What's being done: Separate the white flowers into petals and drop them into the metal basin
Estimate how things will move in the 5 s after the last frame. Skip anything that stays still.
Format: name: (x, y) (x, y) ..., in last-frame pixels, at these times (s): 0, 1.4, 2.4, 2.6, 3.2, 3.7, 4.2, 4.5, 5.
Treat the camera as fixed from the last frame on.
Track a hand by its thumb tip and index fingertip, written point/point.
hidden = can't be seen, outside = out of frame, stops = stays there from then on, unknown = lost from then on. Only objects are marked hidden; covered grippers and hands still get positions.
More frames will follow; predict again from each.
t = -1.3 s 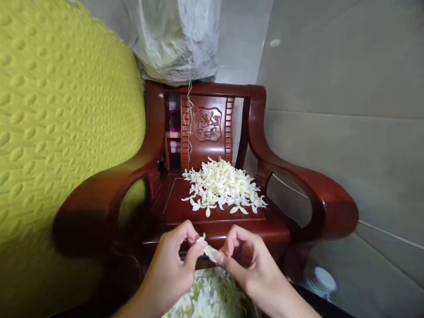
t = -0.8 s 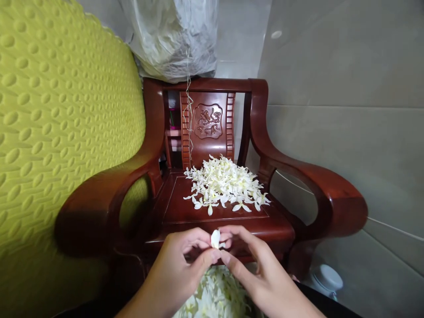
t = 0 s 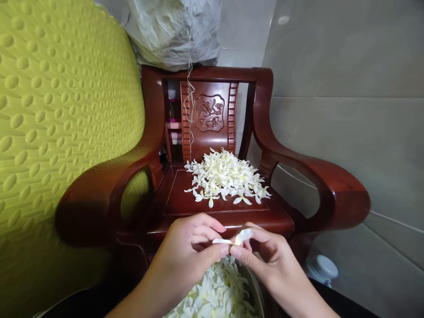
white three-petal flower: (236, 239) hidden hidden (208, 231) (206, 217) (204, 232) (205, 239) (201, 237) (209, 239)
left hand: (229, 245)/(225, 235) (217, 246)/(210, 267) (210, 256)/(217, 269) (202, 218)/(201, 226) (210, 223)/(206, 226) (216, 233)/(206, 245) (219, 241)/(215, 245) (217, 242)/(212, 256) (212, 243)/(209, 251)
right hand: (228, 247)/(231, 253) (196, 283)/(206, 274) (219, 264)/(216, 268) (213, 232)/(213, 247) (215, 224)/(213, 236) (216, 233)/(212, 228) (222, 247)/(215, 238) (219, 242)/(218, 245) (212, 222)/(215, 237)

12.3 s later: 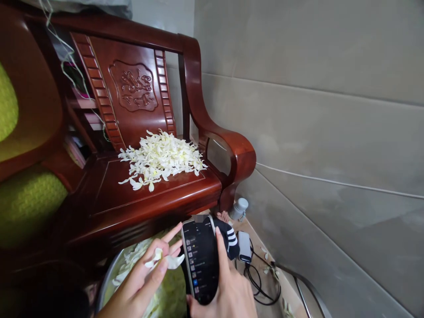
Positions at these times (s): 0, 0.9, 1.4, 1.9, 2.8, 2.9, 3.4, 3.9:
white three-petal flower: (164, 260) (146, 245) (135, 236) (111, 221) (94, 232) (98, 229) (91, 223) (83, 225)
smartphone: (202, 260) (248, 245) hidden hidden hidden hidden hidden hidden
right hand: (197, 299)/(220, 232) (244, 252)/(248, 255) (199, 207)/(194, 199) (121, 208)/(128, 204) (94, 251)/(119, 230) (95, 240)/(122, 223) (85, 229)/(122, 207) (74, 215)/(118, 196)

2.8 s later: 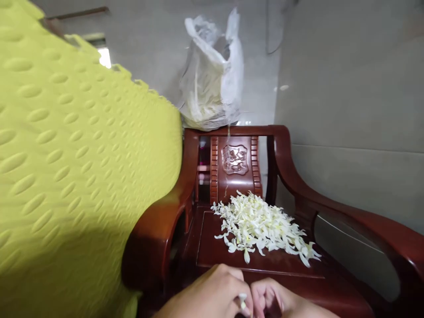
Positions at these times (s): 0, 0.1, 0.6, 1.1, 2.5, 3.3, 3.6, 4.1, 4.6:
white three-petal flower: (243, 302) (248, 301) (252, 290) (252, 289) (265, 296) (272, 287) (286, 296) (289, 304) (282, 282)
left hand: (237, 300)/(255, 312) (242, 296)/(255, 305) (251, 285)/(252, 288) (262, 295)/(254, 298) (278, 285)/(274, 299) (271, 285)/(267, 281) (273, 292)/(266, 292) (281, 296)/(272, 316) (277, 273)/(270, 302)
right hand: outside/(266, 317) outside/(271, 310) (265, 299)/(276, 287) (262, 277)/(273, 269) (283, 295)/(291, 301) (285, 302)/(280, 302) (280, 293)/(276, 300) (285, 297)/(283, 308) (276, 271)/(281, 291)

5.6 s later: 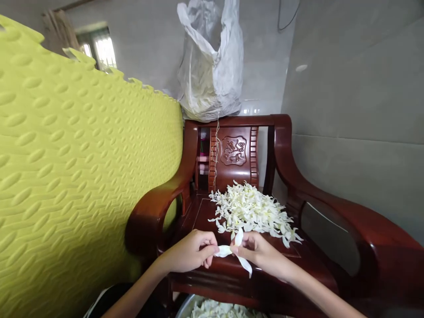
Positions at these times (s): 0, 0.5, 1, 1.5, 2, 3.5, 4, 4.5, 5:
white three-petal flower: (233, 250) (230, 236) (239, 227) (231, 219) (235, 224) (238, 259) (238, 248) (238, 245) (234, 246)
left hand: (220, 248)/(216, 257) (221, 229)/(219, 242) (223, 220)/(221, 233) (245, 240)/(245, 251) (229, 242)/(221, 245) (230, 258)/(226, 279) (229, 250)/(224, 269) (231, 250)/(228, 271) (229, 250)/(224, 268)
right hand: (230, 251)/(232, 253) (231, 234)/(230, 224) (240, 223)/(239, 217) (232, 217)/(234, 219) (233, 221)/(238, 222) (241, 263)/(240, 253) (238, 251)/(244, 241) (235, 247)/(238, 239) (233, 248)/(236, 242)

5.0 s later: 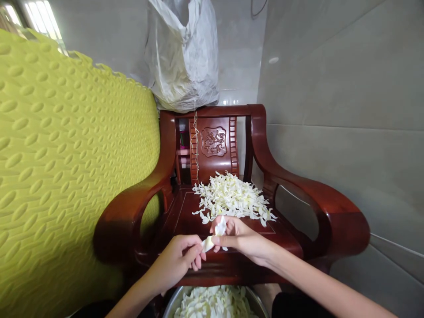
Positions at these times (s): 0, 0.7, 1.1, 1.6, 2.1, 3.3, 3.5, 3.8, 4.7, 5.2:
white three-petal flower: (213, 238) (208, 235) (206, 237) (208, 228) (207, 232) (206, 251) (200, 250) (203, 249) (220, 232) (209, 255)
left hand: (208, 244)/(205, 262) (196, 240)/(198, 257) (195, 242)/(196, 261) (194, 235)/(194, 251) (199, 235)/(197, 248) (202, 239)/(204, 235) (196, 232)/(196, 235) (195, 239)/(193, 247) (220, 234)/(216, 243) (215, 239)/(214, 246)
right hand: (211, 242)/(215, 235) (206, 239)/(214, 235) (203, 236)/(203, 238) (209, 229)/(214, 224) (206, 238)/(215, 230) (206, 250)/(205, 255) (202, 245)/(202, 253) (203, 243)/(206, 255) (220, 229)/(218, 239) (211, 239)/(211, 238)

